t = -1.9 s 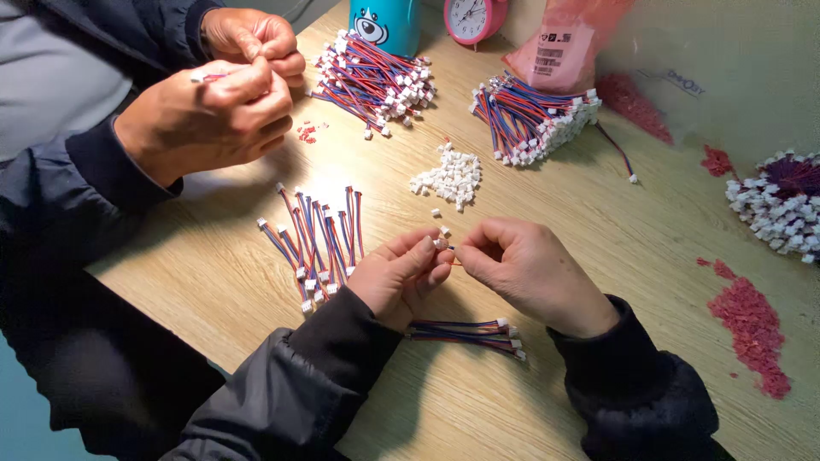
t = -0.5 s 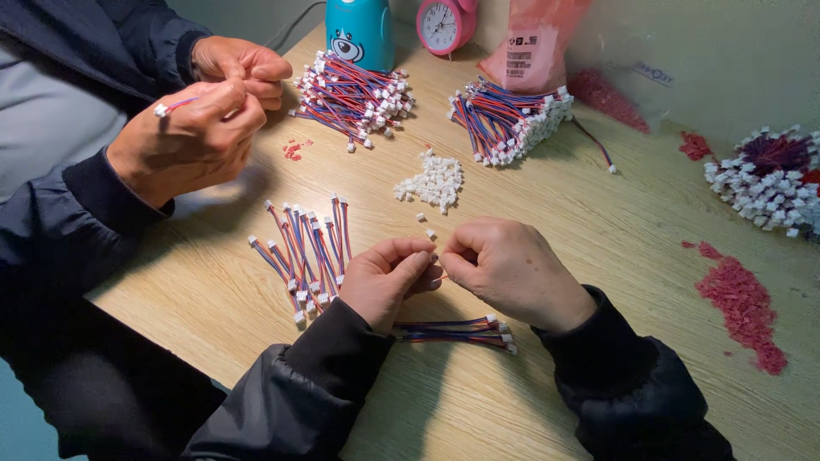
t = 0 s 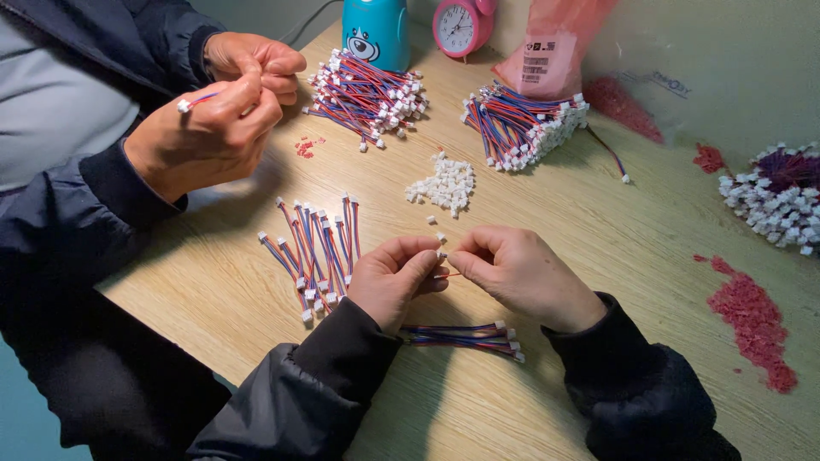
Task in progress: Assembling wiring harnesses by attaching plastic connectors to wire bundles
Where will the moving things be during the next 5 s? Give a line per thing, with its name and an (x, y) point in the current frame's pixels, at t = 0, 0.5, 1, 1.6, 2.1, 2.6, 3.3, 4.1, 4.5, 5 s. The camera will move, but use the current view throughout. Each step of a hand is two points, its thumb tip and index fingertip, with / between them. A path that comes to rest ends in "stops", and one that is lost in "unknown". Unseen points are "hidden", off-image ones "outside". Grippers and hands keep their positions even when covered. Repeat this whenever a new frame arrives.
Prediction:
red and blue wire harness: (450, 265) (453, 261) (453, 266) (453, 263) (452, 256) (452, 254) (457, 254) (338, 242) (348, 249) (348, 249)
red and blue wire harness: hidden hidden hidden hidden hidden hidden hidden hidden (451, 327) (474, 324)
white plastic connector: (439, 255) hidden hidden hidden (437, 252) (435, 254) (436, 255) (294, 207) hidden hidden
left hand: (435, 254)/(437, 244) (441, 261)/(445, 251) (437, 258)/(440, 250) (438, 257)/(441, 249) (431, 251)/(434, 245) (432, 253)/(436, 248) (433, 254)/(436, 247) (289, 204)/(297, 202) (318, 204)/(325, 183) (463, 334)/(462, 300)
right hand: (454, 256)/(455, 266) (451, 260)/(465, 268) (456, 263)/(455, 273) (448, 260)/(454, 270) (454, 261)/(453, 264) (458, 256)/(469, 264) (458, 256)/(471, 262) (491, 306)/(491, 308) (488, 327)/(499, 327) (494, 330)/(510, 329)

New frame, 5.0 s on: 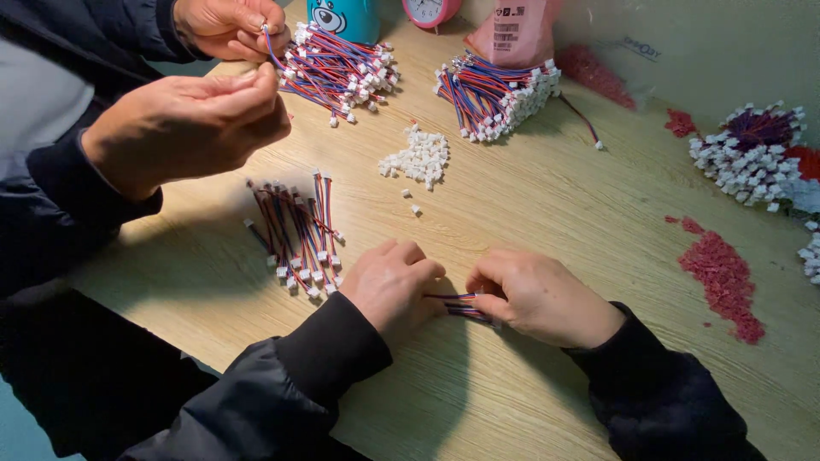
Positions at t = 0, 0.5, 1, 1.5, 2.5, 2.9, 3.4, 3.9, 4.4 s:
red and blue wire harness: (451, 297) (457, 272) (477, 254) (474, 240) (444, 241) (438, 241) (433, 238) (429, 256) (449, 240)
left hand: (442, 307)/(439, 274) (454, 302)/(454, 240) (475, 260)/(480, 257) (438, 246)/(440, 254) (412, 238)/(415, 229) (421, 246)/(419, 246) (413, 241)/(418, 248) (406, 247)/(410, 248) (418, 215)/(413, 214)
right hand: (470, 301)/(486, 299) (488, 278)/(488, 273) (504, 237)/(489, 243) (512, 232)/(516, 245) (454, 242)/(459, 252) (451, 241)/(455, 255) (444, 238)/(439, 231) (438, 254)/(434, 257) (457, 239)/(454, 240)

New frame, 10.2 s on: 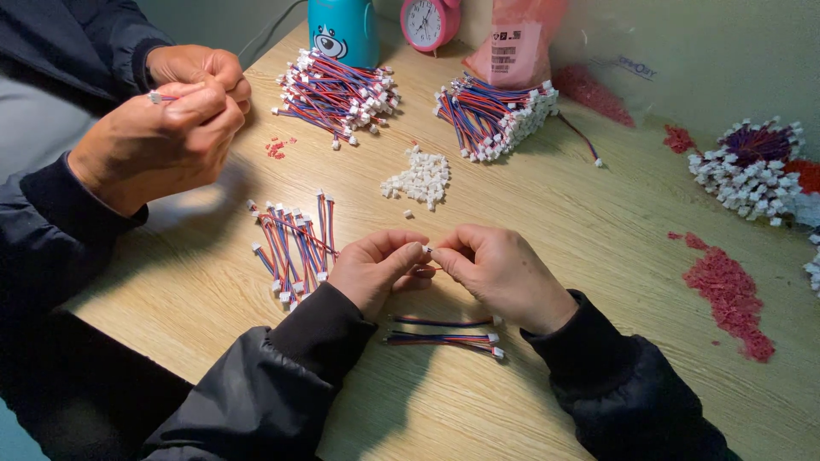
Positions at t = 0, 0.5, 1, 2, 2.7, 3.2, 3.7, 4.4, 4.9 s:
red and blue wire harness: (433, 255) (434, 258) (427, 248) (433, 247) (429, 244) (485, 398) (487, 403) (483, 372) (254, 237)
red and blue wire harness: (443, 323) (443, 323) (443, 323) (443, 323) (443, 323) (443, 323) (441, 323) (451, 286) (448, 277)
white plastic connector: (425, 248) (428, 251) (417, 244) (419, 245) (420, 243) (474, 332) (475, 337) hidden hidden
left hand: (420, 248)/(425, 238) (424, 250)/(426, 246) (414, 240)/(412, 234) (415, 243)/(413, 229) (416, 242)/(414, 226) (296, 170)/(303, 165) (502, 413)/(477, 394) (445, 345)/(462, 354) (395, 262)/(394, 228)
right hand: (438, 255)/(439, 259) (437, 251)/(440, 258) (425, 257)/(427, 254) (438, 255)/(450, 263) (437, 250)/(440, 251) (476, 287)/(482, 291) (484, 327)/(477, 313) (491, 306)/(492, 305) (489, 288)/(486, 278)

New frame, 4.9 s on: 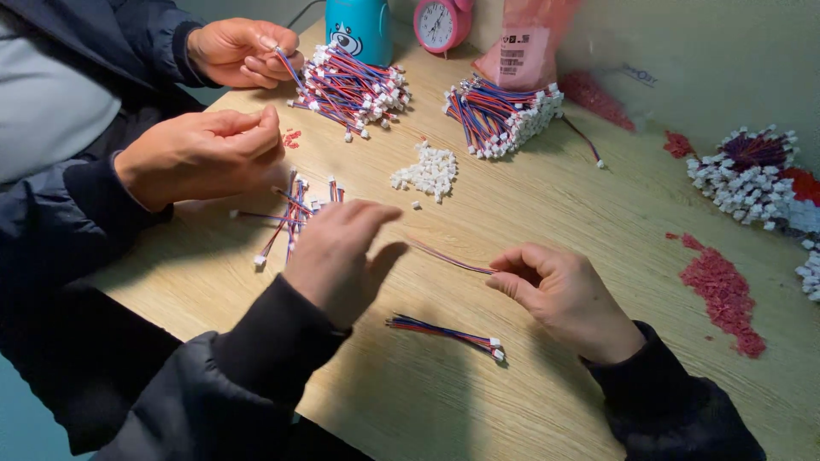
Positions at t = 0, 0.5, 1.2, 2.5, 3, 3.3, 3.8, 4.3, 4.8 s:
red and blue wire harness: (452, 261) (480, 267) (443, 252) (439, 229) (440, 232) (443, 229) (441, 242) stops
white plastic connector: (415, 205) (415, 205) (415, 205) (415, 205) (415, 205) (415, 205) (415, 205) (416, 218) (416, 233)
left hand: (403, 246)/(403, 213) (473, 273)/(471, 270) (434, 255)/(432, 254) (429, 233)/(429, 236) (430, 235)/(427, 238) (428, 234)/(428, 238) (400, 222)/(397, 207) (406, 207)/(407, 203) (420, 232)/(413, 225)
right hand: (491, 273)/(489, 264) (474, 278)/(473, 257) (447, 246)/(450, 241) (454, 224)/(452, 232) (449, 226)/(449, 231) (453, 227)/(443, 222) (445, 244)/(443, 248) stops

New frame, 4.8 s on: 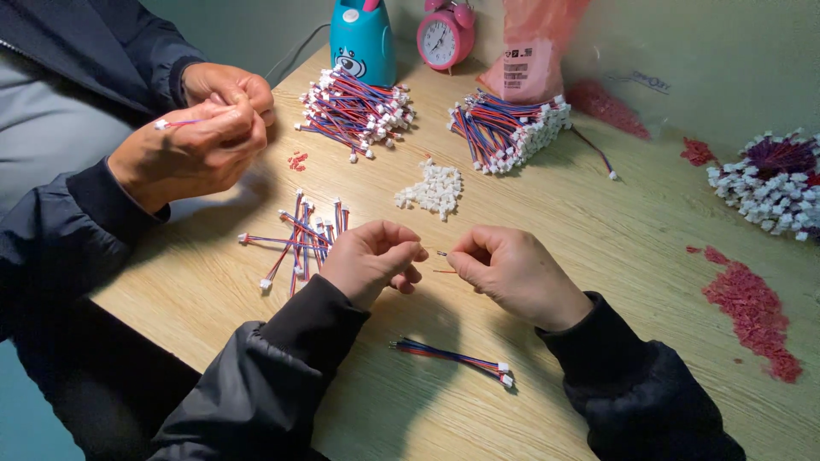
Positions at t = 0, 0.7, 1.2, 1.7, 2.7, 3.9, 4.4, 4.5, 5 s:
left hand: (425, 249)/(419, 242) (426, 255)/(432, 249) stops
right hand: (455, 262)/(453, 264) (449, 260)/(448, 266) (446, 262)/(453, 269) (446, 258)/(451, 268) (445, 261)/(446, 264) (447, 264)/(446, 263) (448, 261)/(446, 262) (445, 260)/(442, 262) (439, 252)/(441, 258)

